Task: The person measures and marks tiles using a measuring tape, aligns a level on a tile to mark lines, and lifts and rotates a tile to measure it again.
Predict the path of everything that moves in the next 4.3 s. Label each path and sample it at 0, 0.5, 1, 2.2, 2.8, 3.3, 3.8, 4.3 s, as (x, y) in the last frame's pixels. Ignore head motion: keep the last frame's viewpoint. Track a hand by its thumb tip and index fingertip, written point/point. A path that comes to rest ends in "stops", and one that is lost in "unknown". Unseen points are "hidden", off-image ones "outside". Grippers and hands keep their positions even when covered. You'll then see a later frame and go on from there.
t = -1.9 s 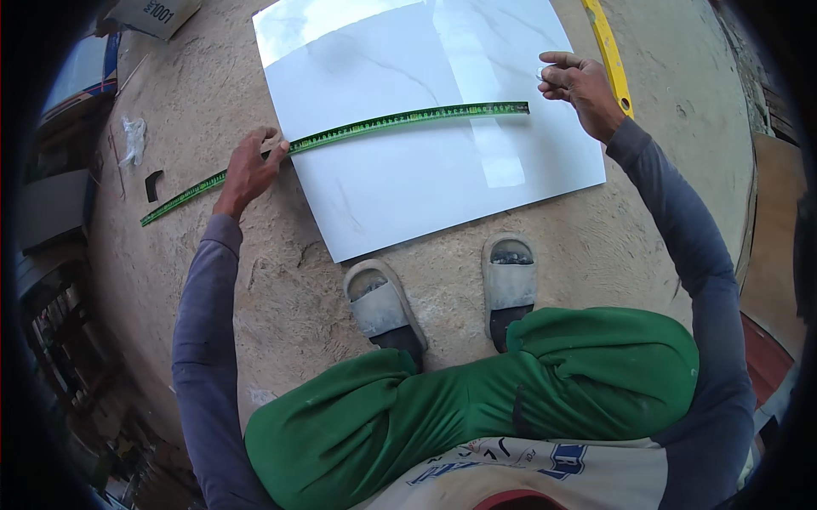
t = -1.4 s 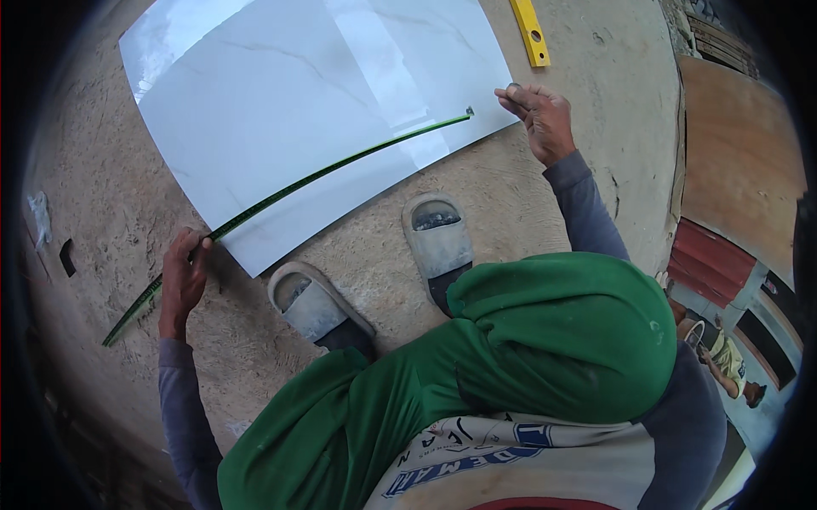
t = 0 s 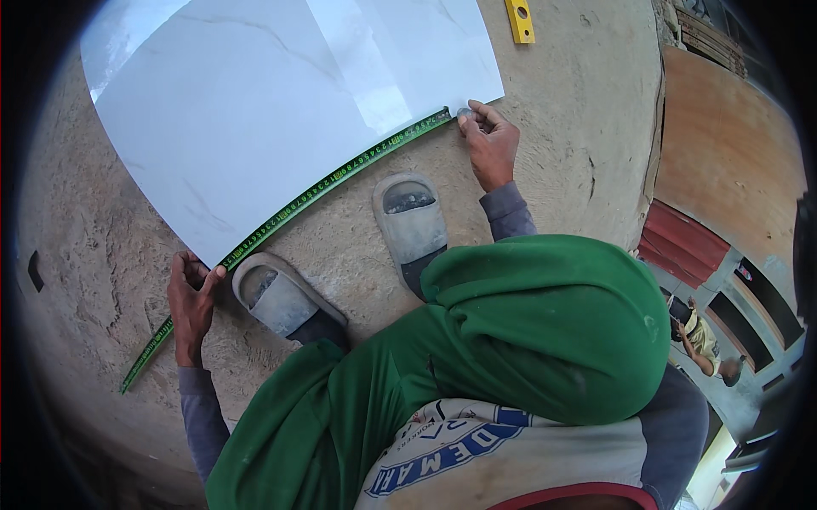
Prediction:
left hand: (220, 265)/(200, 259) (221, 263)/(200, 259) (221, 262)/(201, 258) (202, 279)/(200, 278) (212, 266)/(213, 256) stops
right hand: (463, 116)/(465, 107) (464, 110)/(460, 113) (456, 115)/(456, 113) (497, 90)/(499, 91) (516, 82)/(518, 84) stops

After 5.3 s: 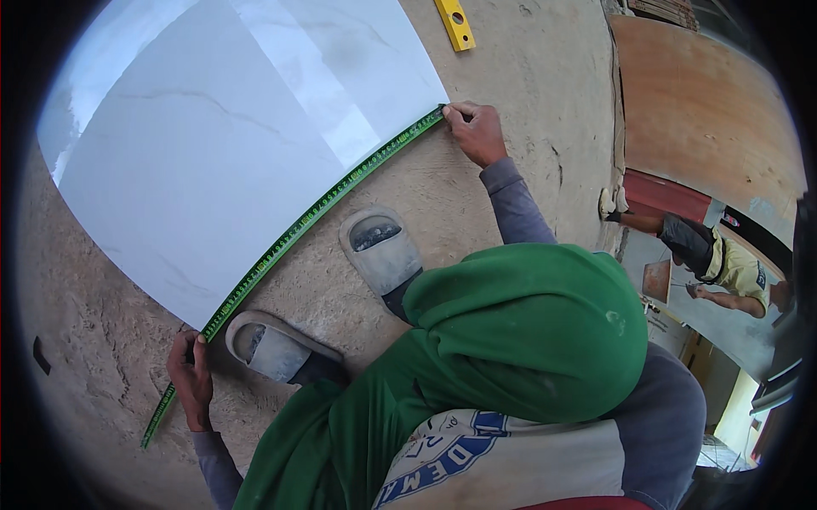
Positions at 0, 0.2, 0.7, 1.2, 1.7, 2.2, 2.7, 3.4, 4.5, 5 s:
green measuring tape: (232, 302) (223, 322) (239, 295) (239, 291) (225, 317) (222, 321) (223, 319) (196, 314) hidden hidden
small gray marking tool: (442, 108) (436, 108) (442, 107) (449, 106) (455, 106) (449, 107) (450, 112) (456, 109) outside outside
left hand: (198, 339)/(200, 343) (200, 347)/(201, 349) (206, 333)/(204, 327) (205, 330)/(202, 323) (201, 337)/(202, 338) (200, 338)/(201, 339) (199, 338)/(201, 341) (159, 352)/(163, 357) unknown
right hand: (447, 111)/(447, 111) (439, 110)/(441, 108) (461, 93)/(459, 96) (469, 89)/(464, 92) (455, 106)/(455, 106) (451, 105)/(451, 106) (451, 109)/(451, 108) (465, 112)/(461, 115) outside outside

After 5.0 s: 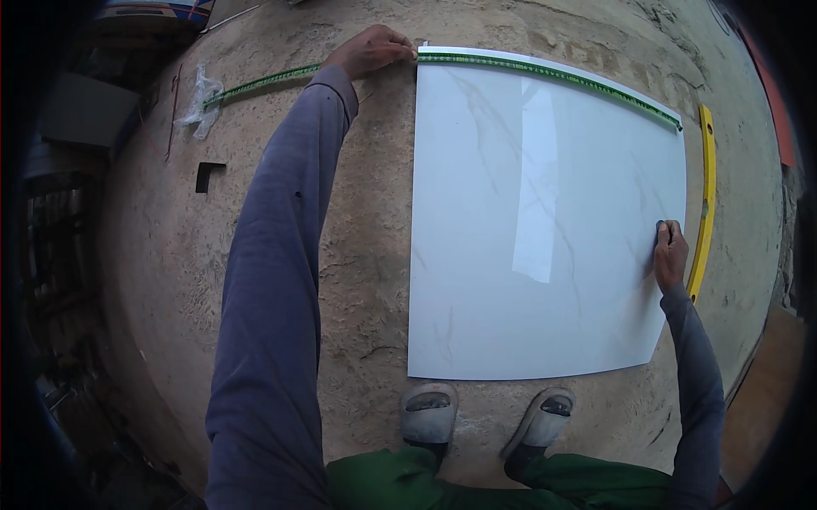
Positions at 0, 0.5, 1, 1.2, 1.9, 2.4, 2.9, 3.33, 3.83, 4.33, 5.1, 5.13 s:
green measuring tape: (444, 57) (455, 57) (431, 55) (429, 56) (427, 59) (436, 58) (440, 55) (435, 58) (438, 57) (438, 56) (418, 60) (418, 58)
small gray marking tool: (661, 224) (678, 194) (683, 130) (682, 129) hidden hidden hidden hidden hidden hidden hidden hidden
left hand: (410, 53)/(413, 52) (415, 51)/(414, 51) (401, 54)/(396, 56) (399, 54)/(391, 53) (397, 54)/(395, 60) (409, 52)/(407, 52) (413, 52)/(413, 53) (411, 52)/(412, 53) (412, 52)/(413, 51) (411, 53)/(413, 51) (393, 60)/(391, 66) (382, 63)/(380, 69)
right hand: (664, 221)/(662, 229) (677, 189)/(671, 197) (687, 129)/(683, 132) (685, 128)/(682, 131) (669, 113)/(667, 119) (678, 113)/(676, 125) (683, 115)/(681, 128) (681, 117)/(679, 128) (682, 121)/(680, 128) (682, 120)/(680, 128) (694, 150)/(691, 152) (697, 168)/(694, 170)

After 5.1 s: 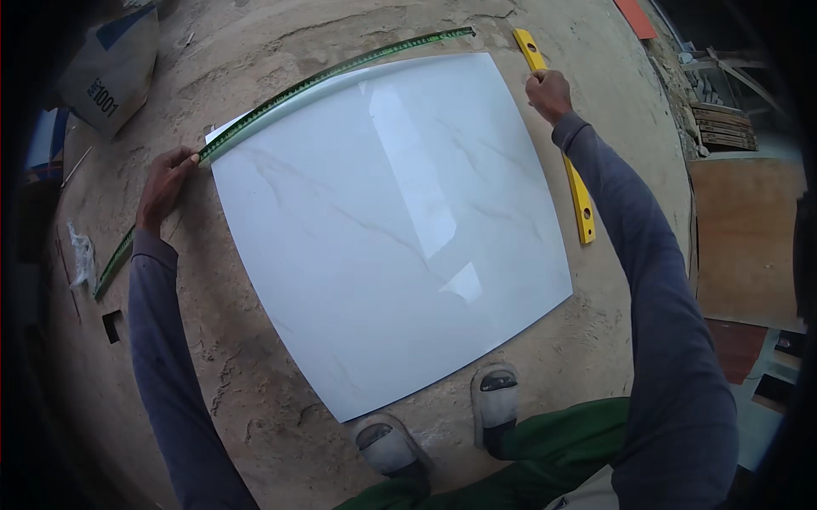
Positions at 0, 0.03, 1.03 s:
green measuring tape: (223, 138) (222, 136) (158, 304)
yellow spirit level: (571, 166) (571, 166) (605, 185)
left hand: (201, 150)/(204, 154) (193, 158)/(197, 162) (157, 350)/(153, 343)
right hand: (531, 77)/(530, 81) (540, 93)/(540, 97) (576, 200)/(586, 206)

